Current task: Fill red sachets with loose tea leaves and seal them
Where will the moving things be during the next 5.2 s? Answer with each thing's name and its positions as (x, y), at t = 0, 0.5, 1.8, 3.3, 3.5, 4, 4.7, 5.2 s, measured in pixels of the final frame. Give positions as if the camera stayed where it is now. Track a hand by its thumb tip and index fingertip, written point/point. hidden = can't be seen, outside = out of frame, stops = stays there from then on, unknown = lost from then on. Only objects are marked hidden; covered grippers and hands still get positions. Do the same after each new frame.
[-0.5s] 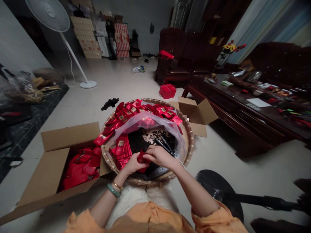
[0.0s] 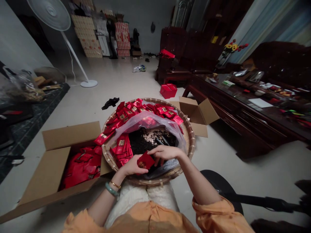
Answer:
red foil sachet with gold label: (146, 162) (147, 159) (140, 157) (146, 166) (146, 166) (141, 151) (152, 152) (156, 150)
left hand: (148, 173)/(149, 162) (148, 169)/(150, 158) (146, 160)/(146, 153) (151, 153)/(149, 159) (151, 154)/(150, 159) (141, 146)/(141, 144) (144, 147)/(142, 150) (146, 145)/(147, 148)
right hand: (154, 158)/(145, 160) (150, 160)/(147, 157) (147, 161)/(145, 157) (143, 147)/(151, 151) (143, 147)/(151, 152) (146, 154)/(146, 149) (157, 153)/(158, 147) (157, 155)/(160, 142)

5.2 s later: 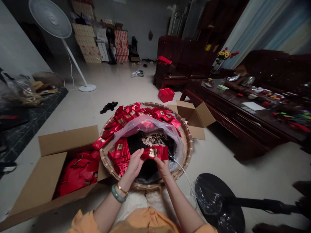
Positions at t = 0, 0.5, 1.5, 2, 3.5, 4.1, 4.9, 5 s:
red foil sachet with gold label: (154, 153) (153, 151) (148, 155) (163, 150) (156, 148) (164, 147) (151, 149) (149, 147)
handful of dark tea leaves: hidden hidden hidden (141, 155) (146, 159) (144, 156) (139, 159) (139, 158)
left hand: (145, 149)/(145, 151) (145, 150)/(147, 148) (140, 150)/(141, 150) (138, 149)/(140, 146) (144, 151)/(146, 150) (141, 150)/(143, 148) (146, 151)/(146, 151) (145, 151)/(145, 149)
right hand: (155, 158)/(158, 145) (156, 154)/(159, 143) (148, 161)/(152, 153) (177, 145)/(170, 146) (157, 141)/(156, 143) (174, 142)/(164, 141) (159, 145)/(155, 143) (159, 146)/(159, 141)

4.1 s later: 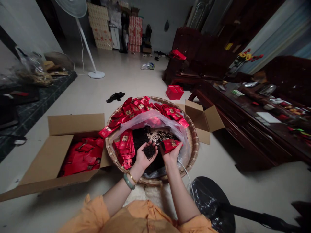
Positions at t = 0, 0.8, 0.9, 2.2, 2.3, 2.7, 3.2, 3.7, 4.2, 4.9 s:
red foil sachet with gold label: (171, 145) (158, 145) (156, 144) (150, 147) (150, 147) (150, 146) (150, 146) (150, 146) (151, 143) (154, 148)
handful of dark tea leaves: (149, 151) (144, 154) (144, 153) (147, 136) (147, 135) (147, 136) (147, 136) hidden hidden hidden
left hand: (147, 144)/(149, 143) (152, 147)/(152, 146) (151, 146)/(151, 145) (145, 126)/(149, 130) (144, 126)/(149, 131) (141, 127)/(149, 132) (141, 128)/(149, 133) (146, 129)/(147, 121) (154, 142)/(147, 125) (154, 153)/(151, 153)
right hand: (182, 142)/(172, 139) (166, 143)/(162, 140) (167, 144)/(166, 139) (150, 145)/(149, 145) (151, 146)/(149, 145) (154, 145)/(150, 144) (153, 145)/(150, 144) (151, 145)/(150, 144) (156, 140)/(154, 139) (158, 138)/(158, 140)

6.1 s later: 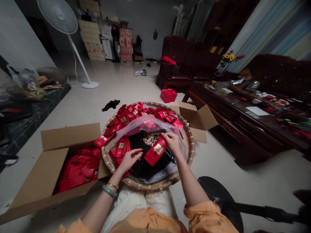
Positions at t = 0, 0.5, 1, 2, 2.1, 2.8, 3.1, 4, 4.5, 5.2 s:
red foil sachet with gold label: (156, 151) (148, 157) (149, 159) (139, 157) (139, 157) (136, 161) (137, 159) (138, 161) stops
handful of dark tea leaves: hidden hidden hidden hidden hidden hidden hidden (145, 151) (144, 153) (151, 149)
left hand: (142, 153)/(143, 149) (150, 147)/(149, 145) (152, 154)/(154, 150) (139, 148)/(141, 145) (141, 151)/(140, 144) (136, 158)/(140, 153) (135, 158)/(138, 148) (132, 157)/(137, 149) (133, 157)/(140, 150) (133, 157)/(136, 155)
right hand: (160, 135)/(161, 141) (152, 143)/(153, 138) (152, 148)/(153, 150) (152, 149)/(151, 143) (150, 148)/(149, 140) (155, 140)/(158, 133) (149, 142)/(146, 141) (144, 154)/(142, 152) (142, 156)/(142, 151) (154, 143)/(150, 145)

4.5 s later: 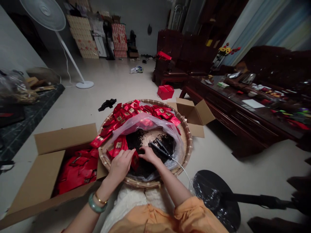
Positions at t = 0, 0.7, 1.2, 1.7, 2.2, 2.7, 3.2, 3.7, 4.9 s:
red foil sachet with gold label: (135, 161) (134, 161) (142, 158) (141, 160) (140, 163) (141, 168) (142, 170) (138, 167) (146, 174)
black handheld heat sealer: (161, 149) (161, 149) (161, 149) (161, 149) (161, 149) (161, 149) (157, 148) (162, 143) (151, 159)
handful of dark tea leaves: (141, 151) (148, 148) (143, 148) (142, 151) hidden hidden hidden hidden hidden
left hand: (130, 157)/(136, 150) (130, 157)/(133, 155) (140, 158)/(142, 158) (138, 156)/(141, 156) (138, 161)/(141, 156) (139, 157)/(140, 157) (149, 169)/(147, 162) (146, 164)/(142, 158) (153, 171)/(149, 167)
right hand: (139, 155)/(139, 150) (151, 142)/(146, 143) (146, 141)/(141, 144) (150, 144)/(148, 141) (142, 165)/(143, 162) (144, 160)/(142, 158) (153, 150)/(153, 147) (162, 149)/(162, 145) (156, 164)/(153, 158)

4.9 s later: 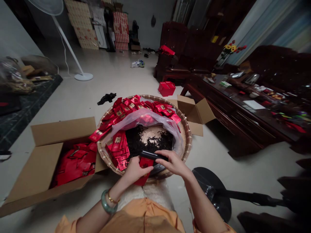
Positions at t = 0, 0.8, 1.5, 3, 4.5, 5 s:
red foil sachet with gold label: (144, 170) (145, 159) (144, 157) stops
black handheld heat sealer: (153, 156) (155, 146) (155, 143) (156, 144) (156, 145) (158, 142)
left hand: (152, 167)/(148, 163) (144, 157)/(148, 163) (140, 151)/(148, 158) stops
right hand: (156, 160)/(152, 154) (158, 149)/(155, 147) (157, 146)/(155, 144) (158, 148)/(156, 147) (158, 149)/(156, 147) (160, 146)/(157, 146)

